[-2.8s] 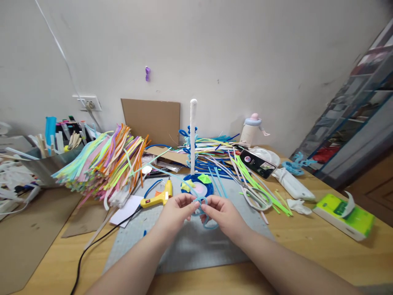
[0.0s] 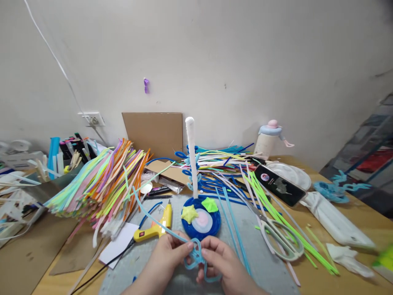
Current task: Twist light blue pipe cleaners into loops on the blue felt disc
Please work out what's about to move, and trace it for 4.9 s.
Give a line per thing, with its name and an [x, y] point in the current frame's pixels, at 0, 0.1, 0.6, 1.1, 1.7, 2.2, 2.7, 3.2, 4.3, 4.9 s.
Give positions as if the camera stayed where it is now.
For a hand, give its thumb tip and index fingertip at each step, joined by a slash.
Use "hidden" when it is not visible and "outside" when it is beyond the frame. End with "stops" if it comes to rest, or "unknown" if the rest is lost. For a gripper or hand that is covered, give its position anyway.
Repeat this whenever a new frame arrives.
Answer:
looped light blue pipe cleaner: [196, 253] [195, 251] [195, 256] [198, 254] [201, 256] [200, 255] [199, 262] [198, 259] [203, 291] [199, 263]
left hand: [196, 242]/[191, 250] [198, 244]/[192, 250] [194, 241]/[192, 250] [197, 246]/[190, 247] [197, 251]/[197, 254] [196, 249]/[201, 252] [199, 252]/[198, 263] [197, 246]/[202, 257] [209, 278]/[204, 277] [200, 260]/[201, 257]
right hand: [202, 248]/[200, 254] [198, 253]/[199, 257] [197, 255]/[203, 260] [199, 254]/[206, 261] [201, 254]/[208, 263] [200, 253]/[207, 260] [198, 261]/[206, 267] [199, 255]/[206, 263] [197, 277]/[200, 278] [207, 252]/[209, 248]

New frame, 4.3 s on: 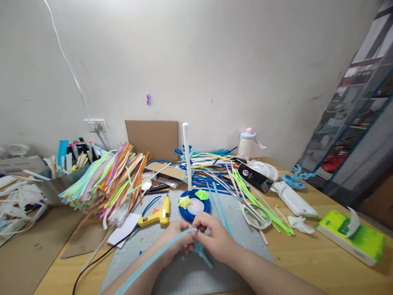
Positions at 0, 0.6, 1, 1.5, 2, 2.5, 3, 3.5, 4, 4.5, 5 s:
looped light blue pipe cleaner: [196, 242] [193, 225] [192, 225] [192, 227] [191, 223] [195, 227] [198, 235] [192, 228] [196, 225] stops
left hand: [201, 234]/[198, 237] [194, 222]/[195, 223] [196, 223]/[196, 230] [199, 228]/[196, 231] [197, 224]/[187, 231] [195, 220]/[191, 223] [197, 225]/[193, 229] [192, 218]/[189, 222] [190, 217]/[199, 224] [201, 230]/[196, 234] [196, 223]/[194, 232]
right hand: [193, 231]/[194, 233] [199, 215]/[201, 216] [199, 215]/[202, 219] [199, 215]/[204, 222] [194, 222]/[196, 224] [196, 219]/[198, 222] [198, 221]/[197, 223] [196, 220]/[197, 221] [201, 219]/[200, 218] [201, 213]/[197, 216] [201, 215]/[200, 215]

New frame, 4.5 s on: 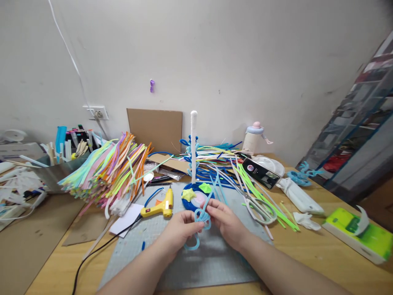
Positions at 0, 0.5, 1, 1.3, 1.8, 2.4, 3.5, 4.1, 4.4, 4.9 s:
left hand: [208, 223]/[202, 227] [203, 216]/[200, 224] [200, 213]/[200, 219] [205, 219]/[201, 223] [203, 220]/[202, 222] [204, 220]/[201, 228] stops
right hand: [208, 206]/[203, 209] [207, 208]/[207, 208] [208, 205]/[208, 208] [206, 206]/[210, 214] [207, 206]/[211, 214] [206, 208]/[210, 216] [203, 213]/[204, 211] [207, 206]/[209, 214] [207, 207]/[210, 214] [205, 211]/[208, 211]

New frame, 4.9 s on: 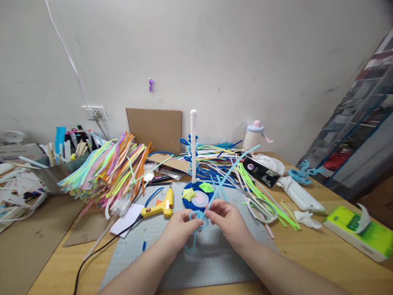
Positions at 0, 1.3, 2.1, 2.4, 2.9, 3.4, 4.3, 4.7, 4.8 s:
looped light blue pipe cleaner: [200, 219] [199, 226] [200, 230] [200, 229] [204, 231] [204, 229] [198, 213] [201, 218] [202, 218]
left hand: [207, 220]/[201, 224] [205, 216]/[201, 214] [205, 216]/[198, 218] [205, 216]/[200, 216] [204, 215]/[198, 220] [205, 217]/[198, 222] [205, 216]/[201, 216] [201, 213]/[198, 213] [200, 212]/[197, 214]
right hand: [206, 211]/[208, 211] [202, 216]/[206, 217] [201, 215]/[206, 218] [201, 216]/[205, 219] [202, 214]/[203, 217] [203, 216]/[204, 218] [200, 223]/[200, 228] [200, 227]/[197, 232] [201, 226]/[195, 229]

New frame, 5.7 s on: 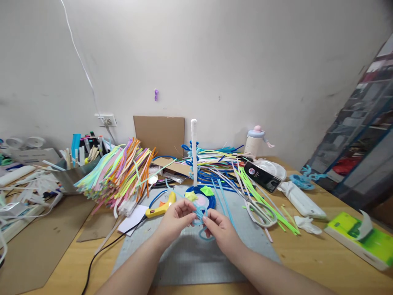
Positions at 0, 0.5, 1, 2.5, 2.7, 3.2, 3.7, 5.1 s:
looped light blue pipe cleaner: [200, 216] [200, 220] [203, 221] [201, 229] [201, 228] [202, 233] [200, 229] [199, 231]
left hand: [199, 214]/[196, 211] [200, 213]/[197, 211] [202, 219]/[199, 213] [201, 218]/[197, 220] [202, 217]/[198, 218] [204, 220]/[199, 222] [205, 218]/[200, 219] [208, 227]/[200, 229]

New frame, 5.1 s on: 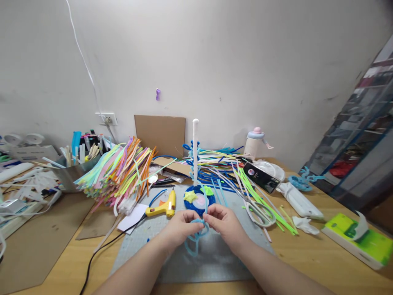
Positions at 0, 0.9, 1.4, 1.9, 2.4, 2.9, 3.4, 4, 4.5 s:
looped light blue pipe cleaner: [200, 229] [200, 227] [200, 229] [199, 230] [198, 230] [197, 227] [200, 221] stops
left hand: [208, 225]/[201, 227] [209, 228]/[203, 225] [208, 222]/[202, 226] [208, 224]/[202, 225] [203, 223]/[202, 226] [202, 223]/[201, 226] [200, 218]/[202, 220] [201, 220]/[201, 221] [203, 219]/[201, 223]
right hand: [203, 215]/[208, 218] [205, 212]/[208, 217] [205, 212]/[209, 216] [205, 214]/[209, 217] [203, 216]/[206, 219] [205, 224]/[202, 227] [204, 212]/[202, 214] [202, 218]/[202, 217] [203, 216]/[202, 216]

